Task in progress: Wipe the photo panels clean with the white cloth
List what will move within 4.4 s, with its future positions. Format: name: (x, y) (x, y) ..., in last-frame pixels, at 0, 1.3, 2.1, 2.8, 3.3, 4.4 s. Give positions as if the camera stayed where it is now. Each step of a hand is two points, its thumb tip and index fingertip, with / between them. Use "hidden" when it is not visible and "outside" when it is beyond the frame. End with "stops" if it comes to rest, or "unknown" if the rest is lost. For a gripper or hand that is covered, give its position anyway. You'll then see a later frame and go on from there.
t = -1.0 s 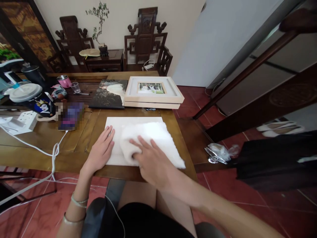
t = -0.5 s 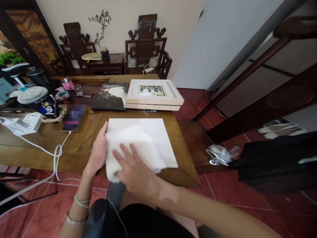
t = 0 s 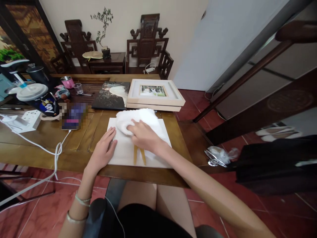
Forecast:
white cloth: (139, 124) (165, 127) (164, 126) (164, 133) (150, 162) (144, 148)
right hand: (130, 136)/(126, 133) (158, 141)/(151, 140) (156, 138)/(149, 137) (158, 145)/(149, 147) (138, 185)/(133, 182) (133, 169)/(127, 165)

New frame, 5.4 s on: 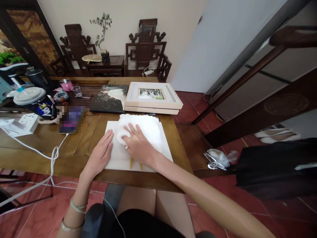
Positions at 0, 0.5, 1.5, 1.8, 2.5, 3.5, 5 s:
white cloth: (140, 132) (140, 163) (164, 130) (172, 164) (167, 143) (172, 162) (160, 155)
right hand: (126, 146)/(122, 141) (127, 189)/(122, 183) (154, 139)/(150, 141) (174, 189)/(167, 195) (162, 161)/(157, 164) (170, 186)/(165, 194) (145, 170)/(141, 170)

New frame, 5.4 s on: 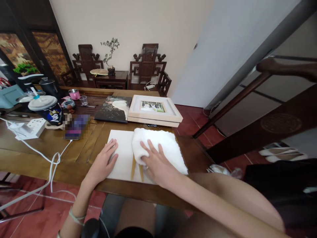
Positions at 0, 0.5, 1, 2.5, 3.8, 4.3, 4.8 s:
white cloth: (158, 149) (160, 166) (155, 148) (150, 149) (152, 140) (149, 155) (142, 126)
left hand: (118, 154)/(120, 144) (117, 153)/(120, 144) (121, 149)/(121, 144) (122, 151)/(123, 138) (123, 136)/(125, 125) (122, 137)/(124, 127) (124, 138)/(124, 127)
right hand: (150, 169)/(142, 166) (157, 192)/(145, 186) (150, 171)/(142, 165) (138, 166)/(135, 162) (142, 159)/(138, 154) (136, 170)/(135, 167) (138, 129)/(136, 131)

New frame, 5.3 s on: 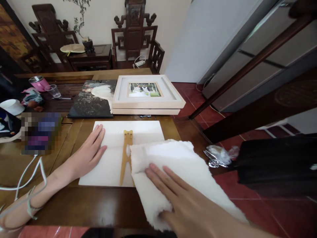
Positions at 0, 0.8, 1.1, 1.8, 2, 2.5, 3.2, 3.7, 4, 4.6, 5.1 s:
white cloth: (176, 182) (170, 148) (176, 160) (171, 158) (180, 185) (155, 160) (150, 174) (145, 145) (143, 174) (143, 185) (130, 137)
right hand: (165, 211)/(161, 208) (170, 177)/(155, 176) (172, 192)/(165, 193) (164, 192)/(158, 187) (165, 225)/(167, 225) (140, 194)/(132, 185) (125, 202)/(124, 190) (127, 174)/(124, 167) (118, 203)/(118, 190) (110, 210)/(112, 194) (112, 157)/(108, 150)

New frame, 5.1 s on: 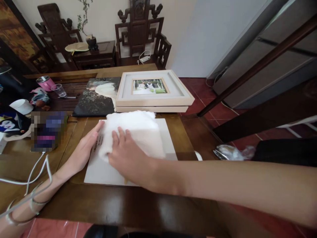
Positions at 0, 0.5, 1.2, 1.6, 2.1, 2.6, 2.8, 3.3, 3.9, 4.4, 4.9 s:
white cloth: (134, 136) (148, 150) (158, 126) (190, 188) (166, 126) (168, 129) (169, 131) (191, 192) (153, 154) (146, 130) (134, 179)
left hand: (97, 133)/(102, 122) (108, 145)/(111, 131) (109, 145)/(112, 130) (109, 145)/(112, 131) (109, 145)/(110, 131) (110, 146)/(112, 131) (110, 145)/(111, 131) (113, 147)/(112, 129) (112, 147)/(113, 129) (111, 147)/(112, 130) (102, 136)/(106, 127)
right hand: (115, 155)/(112, 148) (131, 175)/(131, 176) (152, 131)/(150, 138) (170, 211)/(170, 216) (169, 143)/(159, 146) unknown

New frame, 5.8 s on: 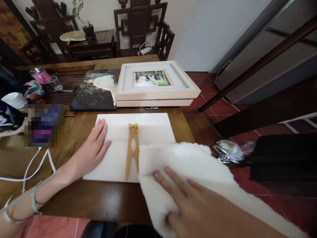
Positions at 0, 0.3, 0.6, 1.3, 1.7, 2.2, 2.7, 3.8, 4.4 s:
white cloth: (159, 138) (167, 126) (139, 131) (142, 123) (176, 128) (179, 137) (193, 188) hidden (180, 191)

